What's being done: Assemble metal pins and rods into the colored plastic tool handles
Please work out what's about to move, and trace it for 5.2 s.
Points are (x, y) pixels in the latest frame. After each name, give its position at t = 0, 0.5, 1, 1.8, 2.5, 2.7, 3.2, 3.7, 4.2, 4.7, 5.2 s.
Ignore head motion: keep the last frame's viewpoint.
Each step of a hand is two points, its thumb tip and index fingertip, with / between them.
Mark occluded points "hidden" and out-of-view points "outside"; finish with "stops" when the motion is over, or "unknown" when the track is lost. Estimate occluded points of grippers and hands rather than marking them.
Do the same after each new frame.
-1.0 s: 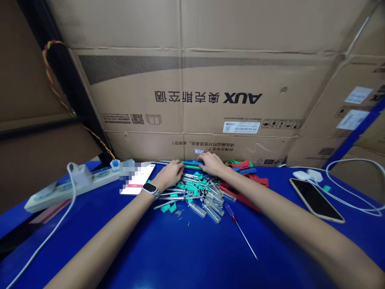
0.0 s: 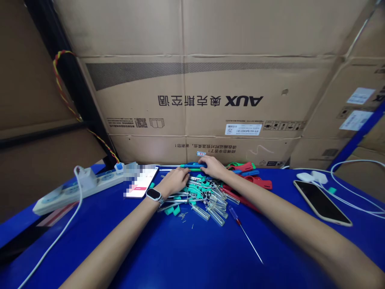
red plastic handle half with loop: hidden hidden (255, 208) (249, 200) (258, 197) (228, 221) (198, 234) (199, 225) (194, 221) (198, 215) (199, 203)
red plastic handle half with loop: (244, 199) (244, 199) (244, 199) (244, 198) (254, 197) (226, 221) (199, 240) (192, 252) stops
left hand: (188, 174)/(191, 173) (187, 171)/(189, 168) (188, 199)/(189, 198) (232, 195)/(232, 193) (239, 202)/(239, 186) (221, 227)/(219, 199) (196, 242)/(195, 227) (191, 217)/(191, 220) (181, 209)/(172, 222) (187, 209)/(187, 204) (194, 209)/(199, 199)
right hand: (201, 168)/(197, 165) (205, 168)/(202, 163) (207, 198)/(209, 198) (251, 202)/(251, 196) (260, 205)/(255, 193) (236, 228)/(227, 213) (206, 239)/(202, 226) (209, 218)/(201, 215) (212, 226)/(215, 220) (198, 218)/(201, 213) (203, 211)/(200, 203)

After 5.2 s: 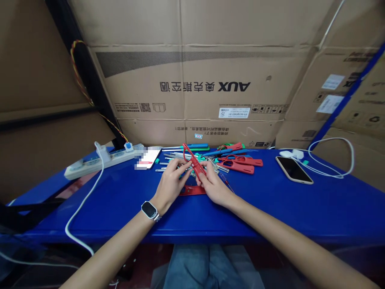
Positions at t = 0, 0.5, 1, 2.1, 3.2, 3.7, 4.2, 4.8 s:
red plastic handle half with loop: (195, 162) (192, 163) (190, 163) (190, 164) (205, 169) (187, 182) stops
left hand: (191, 170)/(195, 163) (190, 167)/(192, 167) (189, 168)/(188, 168) (189, 165)/(190, 164) (196, 167)/(195, 167) (216, 148)/(213, 154) (208, 158)/(211, 160) (208, 159)/(210, 159)
right hand: (198, 172)/(196, 167) (194, 178)/(192, 159) (196, 178)/(190, 162) (192, 175)/(188, 162) (213, 165)/(209, 169) (213, 153)/(213, 151) (219, 159)/(216, 160) (215, 159)/(214, 161)

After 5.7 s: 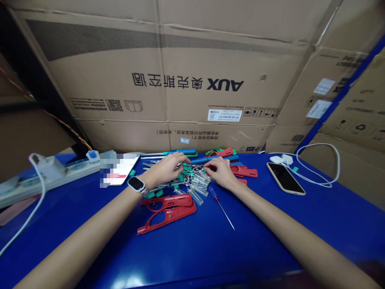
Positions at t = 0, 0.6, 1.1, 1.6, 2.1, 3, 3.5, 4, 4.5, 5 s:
silver metal rod with thin wire: hidden hidden (178, 161) (176, 148) (166, 161) (167, 162) (160, 185) (159, 190) (160, 195) (157, 192)
left hand: (182, 166)/(191, 165) (173, 164)/(177, 164) (174, 163)/(175, 163) (174, 150)/(177, 150) (169, 163)/(174, 158) (168, 165)/(173, 158) (164, 187)/(170, 180) (164, 191)/(161, 194) (165, 198)/(165, 199) (163, 190)/(164, 192)
right hand: (204, 167)/(204, 170) (204, 168)/(201, 164) (202, 159)/(199, 155) (198, 165)/(199, 156) (198, 167)/(196, 162) (194, 163)/(197, 166) (186, 195)/(187, 195) (185, 199)/(184, 190) (188, 196)/(187, 192) (187, 194)/(186, 190)

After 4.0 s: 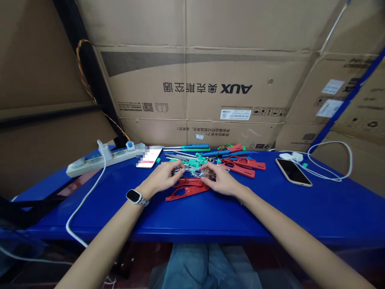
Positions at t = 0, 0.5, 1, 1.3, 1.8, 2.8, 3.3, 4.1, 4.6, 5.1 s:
red plastic handle half with loop: (188, 182) (188, 182) (188, 182) (188, 182) (188, 182) (191, 182) (189, 181) (193, 195) (188, 195) (190, 195)
red plastic handle half with loop: (188, 192) (188, 192) (188, 192) (188, 192) (194, 201) (198, 180) (201, 158) (198, 160) stops
silver metal rod with thin wire: (182, 169) (182, 174) (180, 170) (185, 165) (179, 168) (163, 176) (153, 181) stops
left hand: (185, 170)/(183, 174) (185, 178)/(185, 179) (185, 169)/(185, 173) (181, 165)/(180, 170) (181, 168)/(182, 168) (183, 182)/(186, 177) (190, 185)/(189, 186) (188, 182)/(193, 176) (187, 196)/(189, 193) (186, 197)/(187, 199)
right hand: (201, 178)/(200, 172) (203, 178)/(202, 175) (203, 175)/(202, 173) (202, 166)/(201, 164) (209, 181)/(211, 185) (204, 184)/(202, 184) (200, 163)/(204, 156) (205, 181)/(207, 184) (190, 194)/(193, 197) (192, 195)/(192, 198)

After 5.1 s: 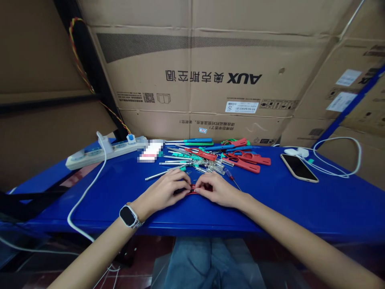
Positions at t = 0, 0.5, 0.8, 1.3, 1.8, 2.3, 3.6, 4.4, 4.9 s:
red plastic handle half with loop: (194, 189) (192, 189) (193, 188) (196, 189) (190, 188) (197, 185) (207, 184) stops
left hand: (189, 191)/(190, 194) (185, 190)/(184, 193) (188, 188)/(186, 193) (180, 190)/(181, 183) (180, 185)/(182, 188) (180, 168)/(181, 170) (184, 166)/(184, 165) (185, 160)/(186, 160) (182, 169)/(181, 170)
right hand: (196, 190)/(195, 192) (200, 196)/(199, 198) (200, 195)/(198, 197) (223, 164)/(217, 156) (189, 186)/(187, 184) (199, 180)/(198, 183) (201, 162)/(202, 162) (205, 165)/(206, 164) (204, 160)/(204, 160)

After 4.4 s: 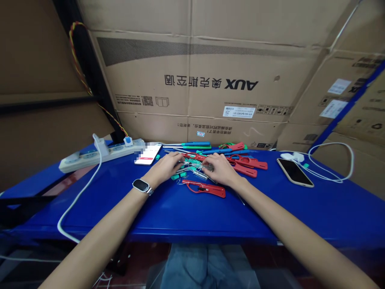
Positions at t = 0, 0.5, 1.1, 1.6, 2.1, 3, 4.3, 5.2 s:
silver metal rod: hidden (182, 168) (177, 169) (176, 170) (165, 166) (172, 175) (164, 176) (165, 177)
left hand: (183, 164)/(184, 164) (179, 172)/(178, 173) (185, 170)/(187, 171) (183, 171)/(186, 173) (173, 165)/(173, 167) (181, 175)/(181, 174) (184, 177)/(185, 177) (186, 178)/(185, 179)
right hand: (203, 169)/(203, 168) (202, 164)/(202, 163) (200, 174)/(202, 172) (196, 174)/(195, 173) (186, 185)/(186, 184) (188, 176)/(189, 177) (190, 176)/(188, 176) (189, 178)/(187, 174)

